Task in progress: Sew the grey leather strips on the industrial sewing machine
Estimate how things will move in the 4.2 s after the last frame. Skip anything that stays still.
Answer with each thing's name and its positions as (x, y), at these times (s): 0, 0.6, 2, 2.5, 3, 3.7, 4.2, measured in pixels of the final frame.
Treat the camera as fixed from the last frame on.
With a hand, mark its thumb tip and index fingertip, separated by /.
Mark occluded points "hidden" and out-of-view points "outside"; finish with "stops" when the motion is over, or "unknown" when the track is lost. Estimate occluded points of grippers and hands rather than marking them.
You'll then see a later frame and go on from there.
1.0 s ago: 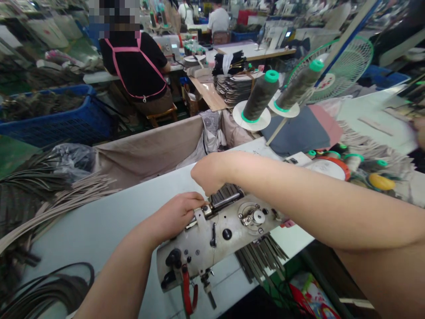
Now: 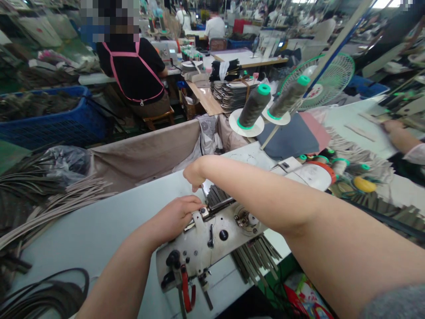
black metal wrench: (204, 194) (205, 192) (284, 223) (281, 227) stops
grey leather strip: (209, 300) (209, 300) (209, 300) (209, 300) (209, 300) (201, 297) (196, 283)
right hand: (194, 192)/(201, 187) (197, 194)/(201, 187) (299, 240)/(299, 243) (287, 242)/(286, 232) (233, 254)/(241, 241) (232, 256)/(232, 251) (236, 260)/(234, 247)

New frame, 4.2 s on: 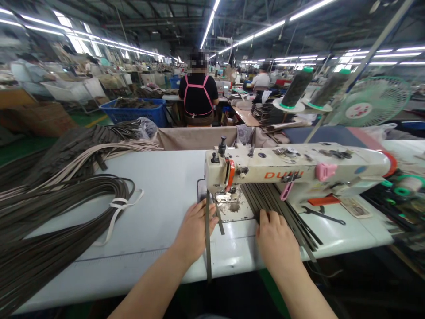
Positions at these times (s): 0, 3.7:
left hand: (215, 217)/(218, 208) (204, 216)/(218, 208)
right hand: (263, 223)/(263, 212) (233, 279)/(230, 272)

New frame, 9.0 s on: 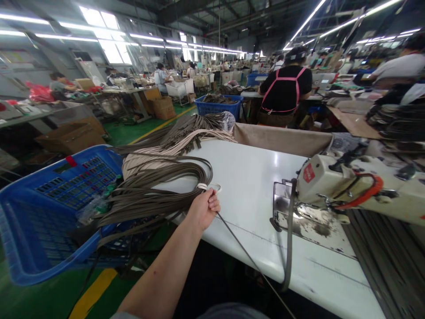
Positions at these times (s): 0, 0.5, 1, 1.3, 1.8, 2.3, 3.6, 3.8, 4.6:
grey leather strip: (246, 253) (270, 277) (308, 292) (316, 275) (302, 237) (302, 237) (304, 246) stops
left hand: (216, 187)/(214, 193) (269, 215)/(280, 236) (291, 237)/(321, 256) (321, 257)/(338, 265) (292, 218)/(298, 220) (296, 224)/(302, 222) stops

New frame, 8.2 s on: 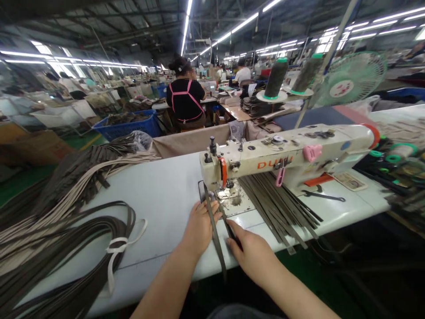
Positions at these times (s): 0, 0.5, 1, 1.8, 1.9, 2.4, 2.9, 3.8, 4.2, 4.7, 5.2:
left hand: (218, 211)/(221, 204) (218, 212)/(221, 204) (218, 211)/(221, 205) (218, 211)/(221, 205) (218, 211)/(221, 204) (218, 211)/(221, 204) (218, 212)/(222, 205) (218, 212)/(221, 206) (218, 212)/(221, 204) (218, 211)/(219, 202) (210, 207)/(215, 201)
right hand: (232, 237)/(227, 220) (231, 237)/(227, 219) (230, 238)/(226, 220) (230, 239)/(226, 219) (230, 239)/(226, 219) (231, 240)/(227, 219) (255, 220)/(250, 203) (261, 204)/(253, 192) (260, 203)/(253, 192) (260, 205)/(255, 194) (257, 207)/(255, 196)

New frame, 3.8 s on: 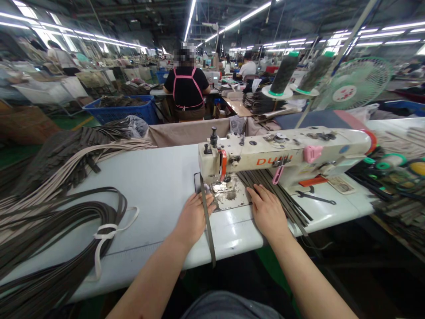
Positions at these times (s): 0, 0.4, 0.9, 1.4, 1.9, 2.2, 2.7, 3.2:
grey leather strip: (209, 226) (209, 226) (209, 226) (208, 226) (209, 231) (208, 230) (212, 232) (211, 237)
left hand: (213, 205)/(216, 199) (213, 205)/(216, 197) (212, 204)/(215, 195) (205, 200)/(210, 194) (212, 213)/(212, 211) (209, 208)/(206, 204) (206, 204)/(202, 199) (197, 195)/(198, 199)
right hand: (255, 200)/(249, 188) (255, 199)/(249, 188) (254, 201)/(251, 190) (252, 203)/(250, 192) (229, 244)/(223, 231) (215, 264)/(213, 269) (223, 266)/(225, 280) (221, 275)/(220, 271)

